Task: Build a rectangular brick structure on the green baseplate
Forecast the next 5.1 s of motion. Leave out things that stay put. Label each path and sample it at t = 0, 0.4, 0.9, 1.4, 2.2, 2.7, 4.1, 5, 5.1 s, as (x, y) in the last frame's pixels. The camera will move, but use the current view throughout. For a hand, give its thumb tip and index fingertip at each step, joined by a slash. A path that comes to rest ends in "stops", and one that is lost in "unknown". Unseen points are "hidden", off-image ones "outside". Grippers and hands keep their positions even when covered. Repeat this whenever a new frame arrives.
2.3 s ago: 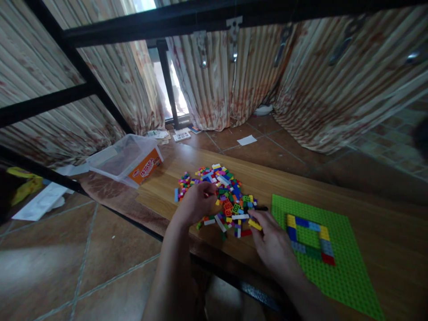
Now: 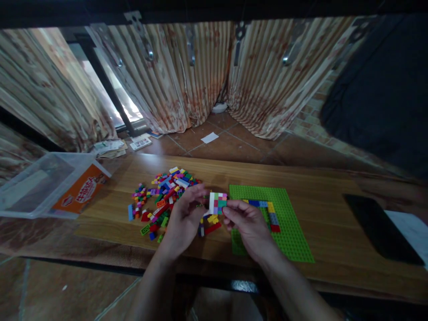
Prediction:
multicolored block of joined bricks: (218, 203) (221, 206) (221, 209) (220, 213) (217, 208) (217, 209) (208, 201) stops
left hand: (206, 206)/(208, 188) (223, 209)/(223, 214) (225, 206)/(226, 210) (226, 205)/(225, 211) (224, 202)/(222, 207) (225, 207)/(224, 214) (221, 205)/(217, 209) (225, 204)/(220, 206) (223, 203)/(219, 203)
right hand: (222, 208)/(223, 207) (230, 200)/(227, 207) (226, 208)/(226, 208) (227, 208)/(226, 209) (223, 206)/(225, 212) (223, 208)/(225, 214) (235, 206)/(232, 206) (224, 205)/(227, 212) (228, 206)/(227, 208)

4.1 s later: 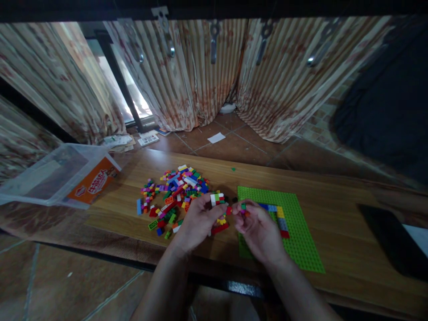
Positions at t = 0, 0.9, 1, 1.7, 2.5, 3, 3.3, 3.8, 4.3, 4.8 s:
multicolored block of joined bricks: (218, 201) (223, 202) (220, 199) (226, 204) (224, 201) (231, 217) (233, 218) (227, 212) (230, 213) (229, 210)
left hand: (232, 206)/(226, 209) (235, 205)/(230, 207) (234, 203)/(228, 203) (228, 198)/(229, 208) (235, 212)/(231, 205) (235, 206)/(233, 219) (235, 205)/(229, 221) (232, 199)/(230, 212) stops
right hand: (246, 207)/(242, 207) (235, 206)/(236, 212) (239, 207)/(237, 209) (235, 203)/(229, 211) (241, 208)/(237, 206) (236, 203)/(235, 210) (236, 204)/(237, 211) (242, 204)/(239, 204) (231, 207)/(233, 214) (235, 204)/(237, 210)

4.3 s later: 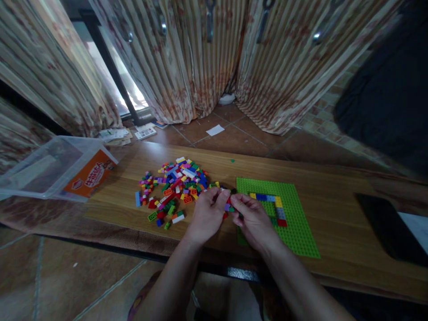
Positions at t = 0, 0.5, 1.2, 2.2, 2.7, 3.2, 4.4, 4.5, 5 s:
multicolored block of joined bricks: (228, 203) (227, 200) (221, 195) (228, 207) (224, 196) (224, 195) hidden hidden hidden
left hand: (230, 191)/(228, 203) (232, 191)/(229, 202) (234, 194)/(229, 202) (231, 195)/(231, 203) (229, 192)/(226, 196) (228, 195)/(226, 198) (177, 206)/(176, 208) (175, 208)/(177, 209) (176, 206)/(181, 205)
right hand: (229, 197)/(232, 204) (233, 194)/(235, 200) (238, 195)/(237, 198) (231, 195)/(232, 203) (240, 194)/(236, 196) (228, 198)/(229, 204) (193, 189)/(193, 190) (186, 188)/(183, 190) (176, 191)/(173, 191)

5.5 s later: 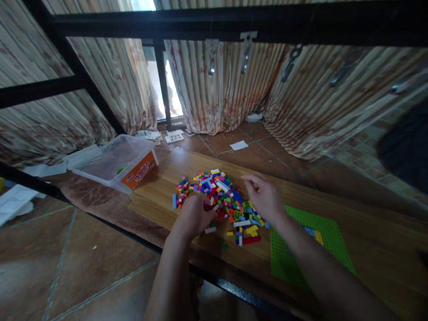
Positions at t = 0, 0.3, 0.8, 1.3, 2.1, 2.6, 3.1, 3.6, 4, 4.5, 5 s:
left hand: (215, 213)/(212, 213) (209, 197)/(206, 196) (173, 192)/(165, 191) unknown
right hand: (248, 181)/(239, 179) (264, 180)/(259, 182) (266, 199)/(258, 196) (267, 211)/(257, 203) (259, 233)/(253, 224) (252, 230)/(249, 231) (258, 230)/(257, 229) (260, 229)/(259, 228) (257, 238)/(252, 238) (253, 252)/(253, 253) (253, 241)/(250, 243)

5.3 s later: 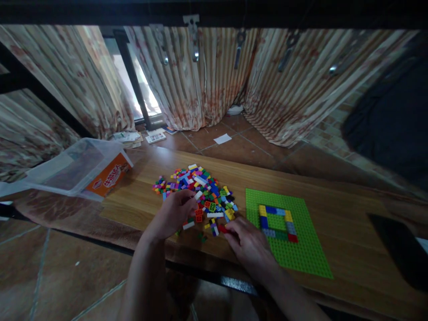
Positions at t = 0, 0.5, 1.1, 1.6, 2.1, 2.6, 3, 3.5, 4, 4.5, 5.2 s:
thin white plate piece: (198, 195) (224, 203) (243, 218) (273, 222) (274, 213) stops
left hand: (200, 200)/(197, 207) (224, 205)/(221, 215) (245, 213)/(238, 227) (269, 215)/(263, 230) (262, 213)/(265, 209) (265, 217)/(269, 214) (263, 216)/(266, 211) (266, 219)/(270, 212) (266, 220)/(272, 212) (264, 221)/(271, 214) (256, 200)/(262, 193)
right hand: (227, 232)/(226, 235) (224, 233)/(220, 231) (248, 223)/(241, 220) (278, 223)/(272, 222) (280, 215)/(277, 215) (280, 213)/(280, 212) (288, 208)/(289, 207) (280, 208)/(283, 207) (279, 209)/(281, 209) (278, 208)/(281, 208) (306, 197)/(297, 200)

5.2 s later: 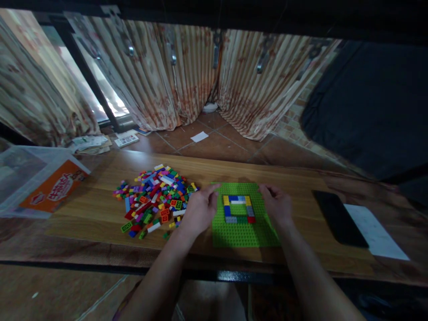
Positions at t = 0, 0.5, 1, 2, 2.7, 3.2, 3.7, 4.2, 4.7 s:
dark green brick: (167, 235) (167, 235) (167, 235) (232, 202) hidden hidden hidden hidden hidden
left hand: (216, 194)/(223, 186) (180, 185)/(185, 178) (162, 183)/(166, 176) (173, 185)/(178, 179) (173, 185)/(177, 179) (174, 184)/(177, 179) (174, 185)/(178, 180) (175, 186)/(180, 181) (168, 185)/(171, 179)
right hand: (261, 185)/(257, 189) (215, 219)/(211, 221) (171, 245)/(171, 243) (232, 202)/(232, 202) (230, 203)/(229, 204) stops

